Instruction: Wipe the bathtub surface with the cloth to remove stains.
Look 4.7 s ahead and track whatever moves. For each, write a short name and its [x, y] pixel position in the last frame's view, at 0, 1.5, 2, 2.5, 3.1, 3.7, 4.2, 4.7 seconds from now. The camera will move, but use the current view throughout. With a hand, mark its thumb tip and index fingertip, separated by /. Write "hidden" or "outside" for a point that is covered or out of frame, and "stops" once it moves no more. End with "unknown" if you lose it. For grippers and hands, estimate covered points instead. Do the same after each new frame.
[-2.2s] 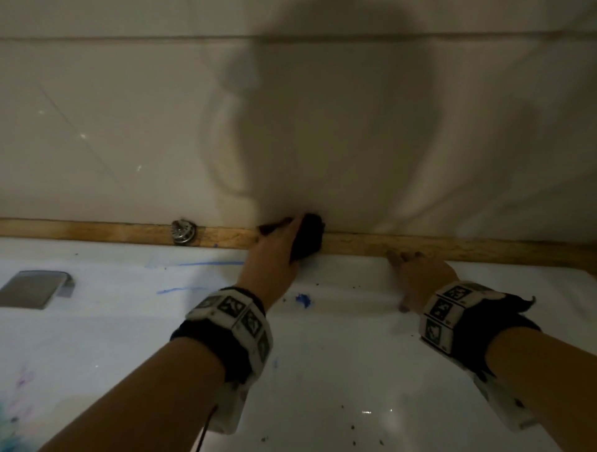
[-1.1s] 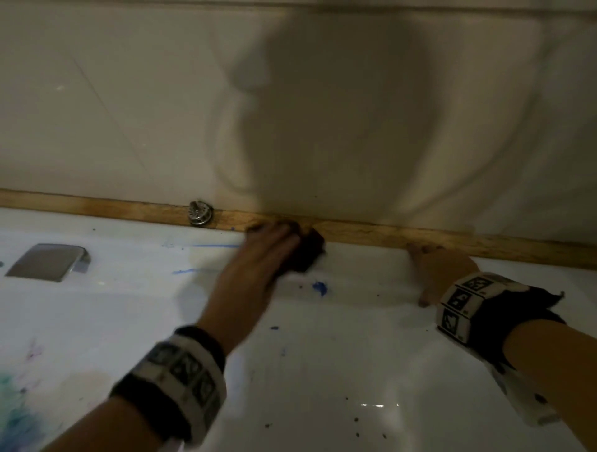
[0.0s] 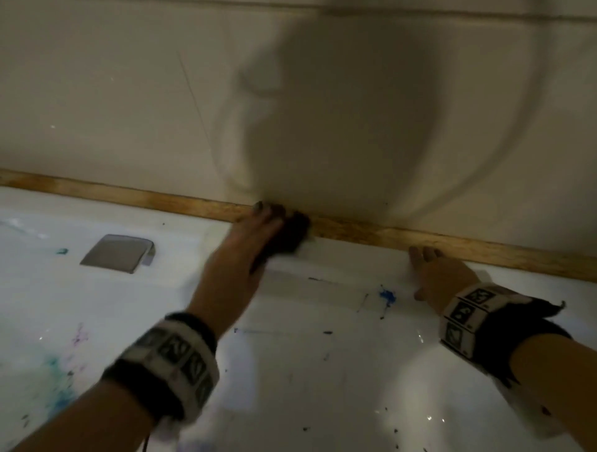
dark cloth: [285, 233] [316, 262] [316, 279] [158, 219] outside hidden hidden hidden
left hand: [264, 257]/[277, 221] [305, 288]/[331, 252] [304, 296]/[330, 275] [151, 236]/[156, 203] outside/[21, 286] unknown

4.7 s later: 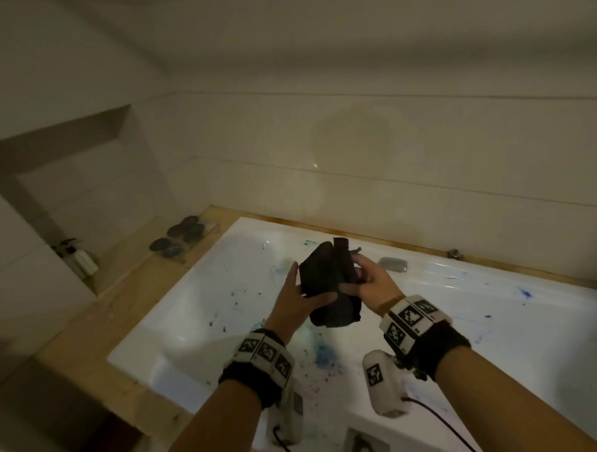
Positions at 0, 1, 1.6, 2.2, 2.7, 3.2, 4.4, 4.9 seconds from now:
dark cloth: [331, 280] [213, 286] [214, 245] [229, 274] [240, 267] [261, 254] [258, 237] [242, 241]
left hand: [336, 299]/[295, 263] [211, 268]/[209, 249] [210, 235]/[211, 221] [204, 253]/[213, 248] [206, 255]/[213, 245] [221, 253]/[223, 251] [222, 254]/[225, 246] [220, 252]/[225, 246]
right hand: [341, 289]/[336, 263] [182, 294]/[207, 274] [193, 252]/[209, 237] [230, 276]/[224, 271] [239, 268]/[233, 258] [258, 256]/[261, 251] [255, 241]/[259, 232] [243, 243]/[246, 234]

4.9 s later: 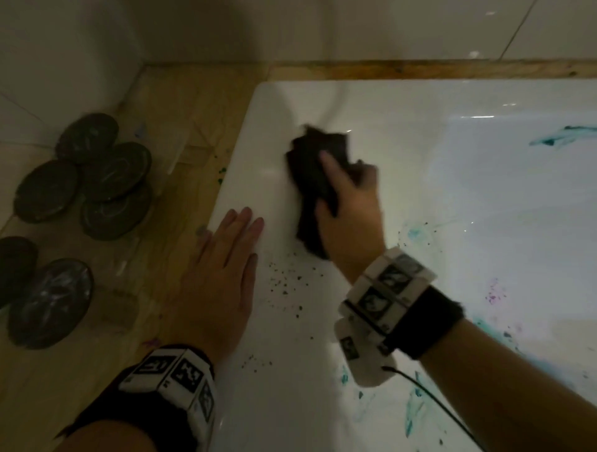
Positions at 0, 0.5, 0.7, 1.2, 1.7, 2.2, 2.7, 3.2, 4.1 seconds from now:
dark cloth: [318, 182] [327, 201] [283, 215] [270, 275] [270, 280] [316, 268] [346, 259] [322, 237] [371, 237]
left hand: [253, 255]/[257, 217] [249, 253]/[256, 215] [248, 253]/[253, 218] [253, 262]/[258, 224] [251, 261]/[258, 221] [237, 261]/[252, 216] [233, 264]/[252, 217] [235, 266]/[254, 217] [268, 267]/[262, 222]
right hand: [324, 191]/[325, 148] [329, 212]/[335, 171] [282, 257]/[282, 204] [253, 311]/[259, 262] [255, 302]/[254, 257] [299, 292]/[296, 236] [340, 292]/[349, 237] [316, 266]/[321, 212] [372, 248]/[378, 217]

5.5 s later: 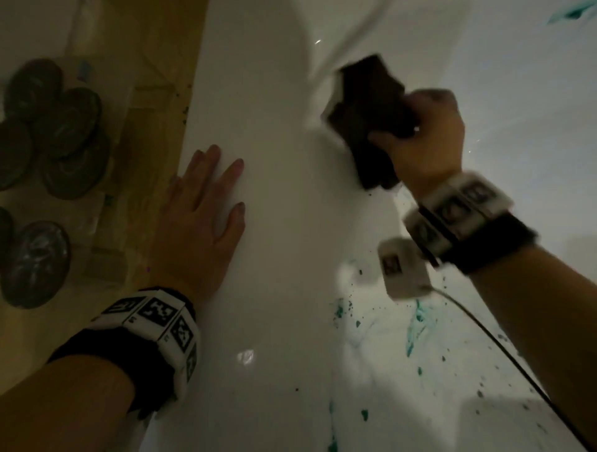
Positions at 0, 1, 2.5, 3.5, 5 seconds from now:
dark cloth: [371, 116] outside outside outside [406, 268]
left hand: [236, 203]/[233, 159] outside/[187, 358] outside/[174, 389] outside/[182, 366] [401, 282]/[393, 258]
right hand: [369, 127]/[386, 98] outside outside outside/[287, 415] [404, 306]/[419, 252]

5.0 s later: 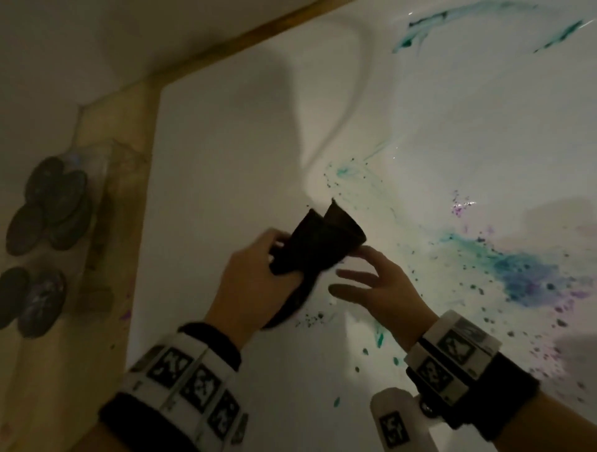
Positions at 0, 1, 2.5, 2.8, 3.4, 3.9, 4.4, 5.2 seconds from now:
dark cloth: [312, 250] [346, 193] [358, 330] [274, 267] [351, 423] [253, 290] [317, 377] [275, 378]
left hand: [310, 261]/[301, 244] [337, 196]/[338, 190] [339, 333]/[332, 320] [260, 297]/[246, 278] [330, 429]/[325, 421] [240, 317]/[227, 289] [307, 383]/[298, 367] [269, 390]/[257, 358]
right hand: [327, 285]/[338, 240] [365, 345]/[338, 284] [417, 387]/[379, 332] outside/[347, 368] outside/[417, 428] outside/[404, 433] outside/[441, 442] outside/[426, 441]

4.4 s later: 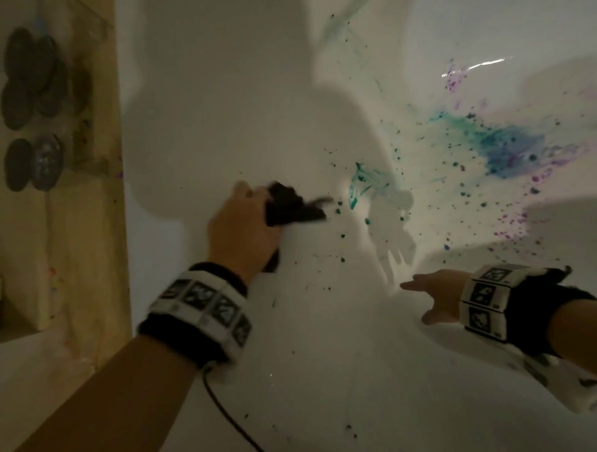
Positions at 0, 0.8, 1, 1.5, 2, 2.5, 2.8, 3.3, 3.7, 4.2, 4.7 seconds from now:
dark cloth: [285, 212] [249, 216] [246, 252] [332, 295] [261, 416] [388, 417] [346, 441] [447, 400] [257, 363] [398, 387] [326, 349]
left hand: [275, 215]/[269, 206] [243, 222]/[234, 201] [249, 272]/[236, 249] [329, 282]/[318, 272] [271, 410]/[263, 417] [394, 378]/[378, 388] [349, 422]/[337, 390] [449, 352]/[425, 365] [267, 372]/[253, 356] [402, 366]/[378, 345] [329, 354]/[318, 333]
right hand: [417, 316]/[396, 275] [396, 309]/[382, 273] [396, 305]/[383, 271] [423, 299]/[409, 268] [415, 330]/[401, 299] [452, 306]/[434, 276] [484, 306]/[462, 275] [496, 299]/[474, 271] [455, 348]/[428, 308] [468, 435]/[430, 372] [468, 406]/[425, 360]

